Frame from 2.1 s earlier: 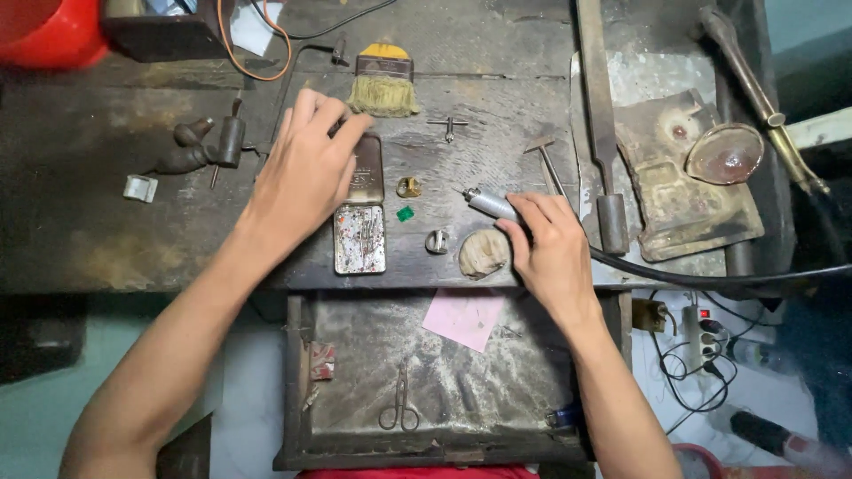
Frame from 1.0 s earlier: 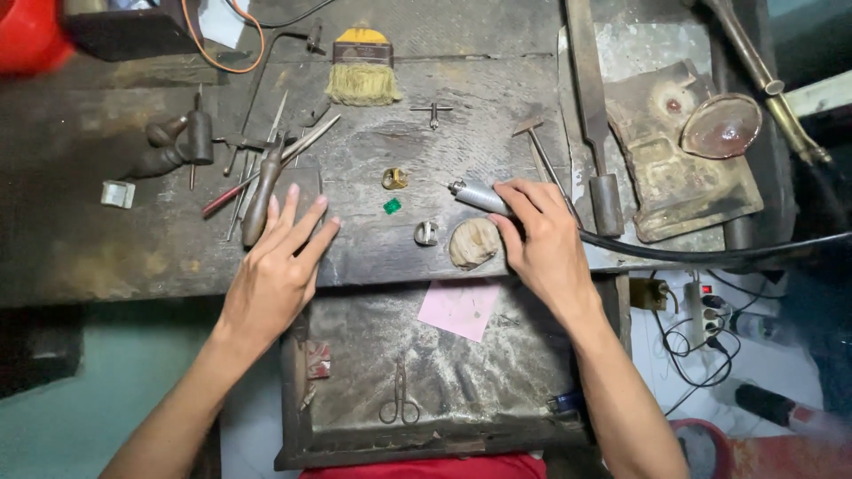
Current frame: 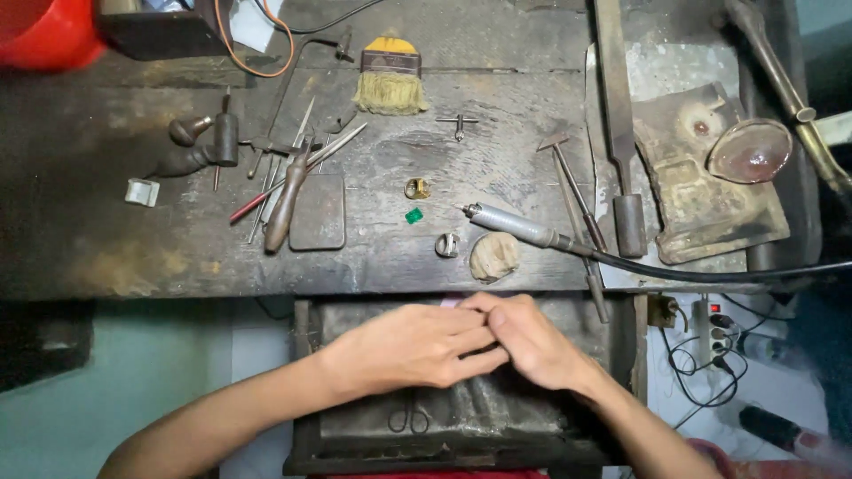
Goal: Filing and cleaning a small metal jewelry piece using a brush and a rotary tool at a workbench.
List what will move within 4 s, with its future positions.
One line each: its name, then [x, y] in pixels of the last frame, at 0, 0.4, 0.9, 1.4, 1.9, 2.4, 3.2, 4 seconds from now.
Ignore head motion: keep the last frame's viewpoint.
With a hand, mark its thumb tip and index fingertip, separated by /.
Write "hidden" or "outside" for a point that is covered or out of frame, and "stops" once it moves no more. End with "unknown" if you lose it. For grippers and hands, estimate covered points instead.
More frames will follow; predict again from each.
dark-handled hand graver: [180, 162] [180, 162] [174, 162] [307, 194] [538, 321] [580, 285] [566, 272] [564, 273]
silver ring with square setting: [447, 245] [447, 245] [447, 245] [447, 245] [453, 245] [514, 233] [517, 242] [520, 237]
left hand: [478, 343]/[494, 349] [616, 365]/[585, 286] [198, 173]/[155, 137] [308, 206]/[301, 178] [457, 258]/[466, 232] [516, 238]/[532, 217] [519, 237]/[528, 230] [517, 237]/[538, 218]
right hand: [491, 311]/[456, 321] [560, 298]/[494, 279] [559, 318]/[552, 326] [521, 308]/[542, 286] [520, 327]/[536, 304] [563, 278]/[555, 248] [547, 263]/[532, 247] [543, 265]/[527, 256]

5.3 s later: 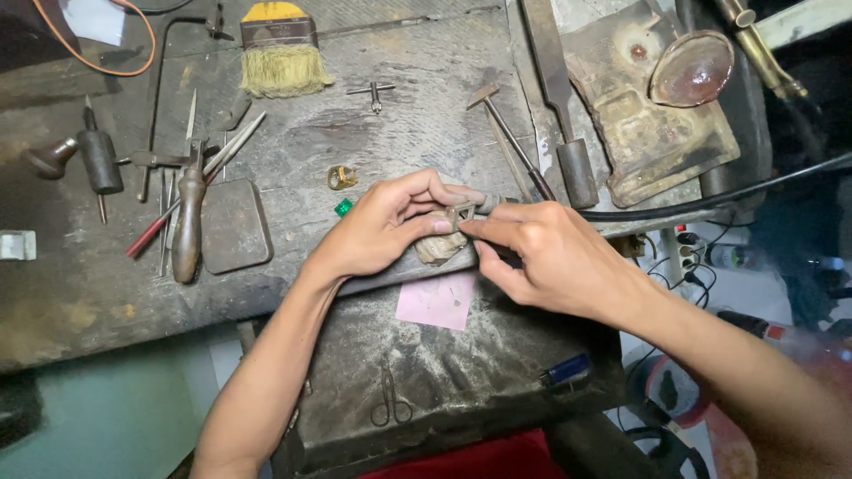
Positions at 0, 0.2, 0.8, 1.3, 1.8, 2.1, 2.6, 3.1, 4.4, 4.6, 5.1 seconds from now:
left hand: [453, 227]/[459, 209] [453, 226]/[455, 210] [452, 222]/[454, 213] stops
right hand: [482, 246]/[470, 243] [477, 245]/[474, 245] [477, 246]/[477, 248] [477, 242]/[484, 244] [473, 241]/[485, 250] [476, 239]/[485, 248] [473, 236]/[493, 249] [491, 249]/[486, 242] [491, 253]/[481, 241] [473, 246]/[490, 263] [492, 245]/[487, 238]

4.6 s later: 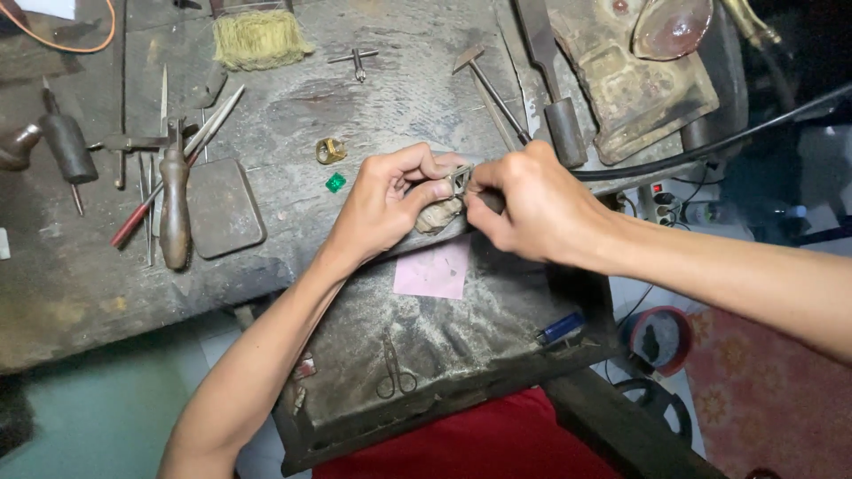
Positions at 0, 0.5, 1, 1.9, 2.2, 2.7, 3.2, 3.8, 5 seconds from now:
dark-handled hand graver: [493, 201] [503, 201] [515, 202] [509, 200] [510, 202] [508, 201] [500, 205] hidden [523, 193]
silver ring with square setting: [459, 180] [459, 178] [457, 179] [465, 174] [468, 174] [468, 177] [466, 179] [462, 181] [430, 157]
left hand: [456, 188]/[449, 183] [456, 186]/[449, 180] [443, 181]/[457, 147] [461, 180]/[460, 171] [459, 177]/[458, 168] [460, 179]/[457, 170] [460, 182]/[456, 176] [460, 181]/[460, 174] [455, 189]/[434, 122]
right hand: [472, 208]/[490, 224] [490, 206]/[485, 201] [492, 195]/[482, 179] [488, 189]/[482, 189] [486, 188]/[484, 193] [483, 189]/[487, 198] [482, 193]/[497, 201] [500, 202]/[488, 194] [501, 188]/[487, 175]

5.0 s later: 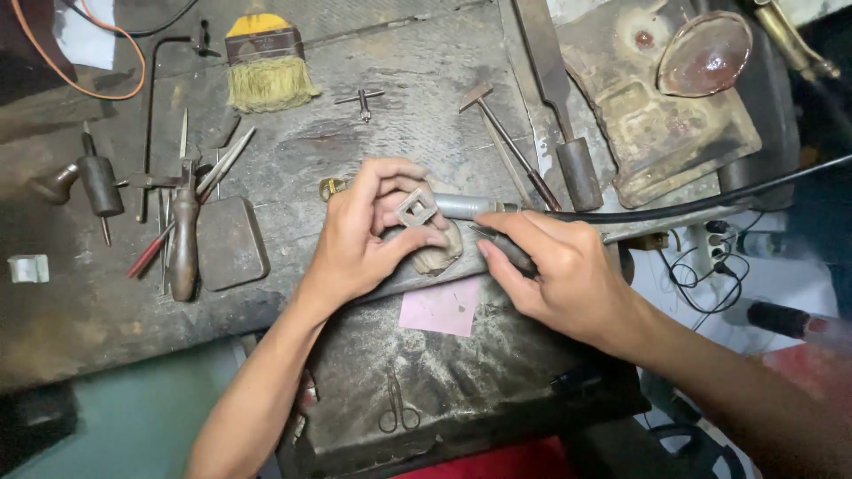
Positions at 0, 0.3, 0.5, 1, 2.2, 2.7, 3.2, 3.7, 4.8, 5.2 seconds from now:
dark-handled hand graver: [511, 250] [514, 249] [507, 240] [504, 237] [489, 235] [477, 231] [471, 231] [483, 221] [474, 231] [471, 235]
silver ring with square setting: [417, 208] [426, 211] [432, 223] [450, 216] stops
left hand: [442, 241]/[422, 172] [451, 230]/[448, 194] [441, 238]/[422, 189] [441, 216]/[447, 203] [442, 220]/[439, 212] stops
right hand: [488, 243]/[474, 229] [488, 241]/[475, 227] [492, 235]/[477, 220] [477, 224]/[466, 211] [459, 218]/[453, 222] [461, 220]/[475, 227] [462, 223]/[486, 233] [459, 222]/[476, 235] [479, 227]/[471, 217] [462, 219]/[488, 231]

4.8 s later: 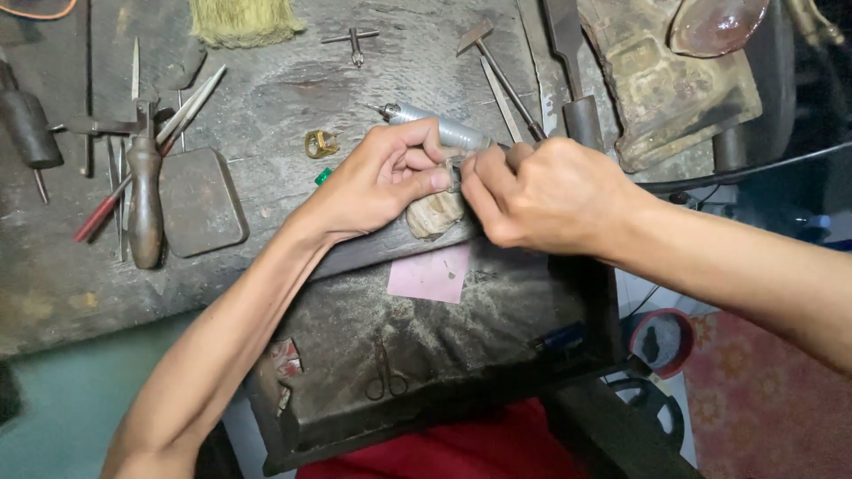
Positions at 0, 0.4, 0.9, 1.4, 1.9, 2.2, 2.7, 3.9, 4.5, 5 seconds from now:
dark-handled hand graver: [489, 190] [485, 194] [541, 204] [546, 219] [516, 214] [511, 204] [515, 201] [498, 195] hidden hidden
left hand: [449, 176]/[444, 166] [449, 178]/[446, 169] [451, 171]/[466, 153] [455, 177]/[469, 155] [460, 185]/[466, 168] [456, 184]/[449, 172] [458, 186]/[444, 175] [459, 191]/[434, 185] [459, 189]/[435, 186] [452, 192]/[434, 185]
right hand: [494, 185]/[485, 175] [476, 176]/[504, 190] [510, 188]/[498, 179] [515, 206]/[501, 185] [485, 204]/[469, 200] [481, 203]/[466, 187] [483, 198]/[465, 189] [477, 197]/[502, 210] [503, 203]/[495, 200] [477, 208]/[504, 205]

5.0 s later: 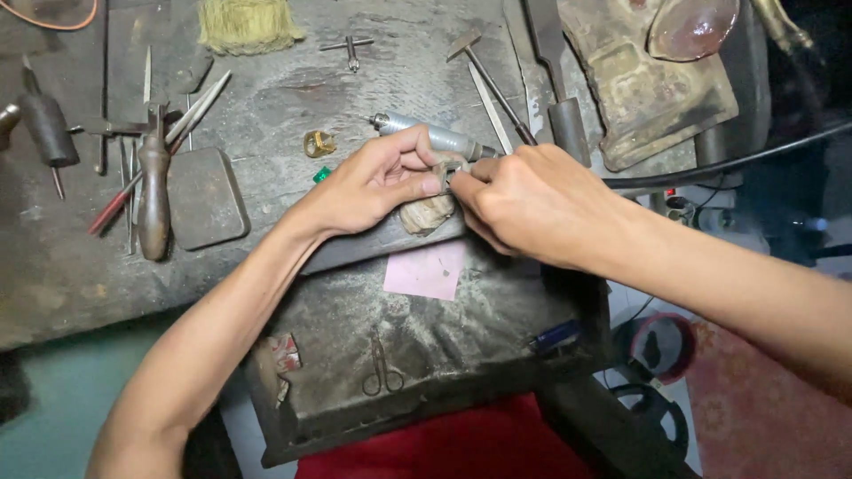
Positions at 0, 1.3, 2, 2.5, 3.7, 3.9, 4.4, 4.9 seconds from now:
dark-handled hand graver: hidden [513, 208] [504, 217] [494, 211] [503, 207] [505, 207] [514, 214] [524, 222]
silver ring with square setting: [449, 174] [458, 178] stops
left hand: [440, 185]/[424, 178] [451, 191]/[447, 178] [455, 187]/[475, 166] [461, 184]/[470, 175] [456, 184]/[475, 168] [458, 186]/[477, 169] [452, 188]/[471, 171] [450, 178]/[474, 160]
right hand: [466, 201]/[492, 198] [481, 200]/[466, 180] [480, 206]/[468, 187] [477, 204]/[499, 209] [492, 208]/[484, 197] [475, 201]/[480, 211] [476, 204]/[492, 207] [503, 206]/[499, 204]

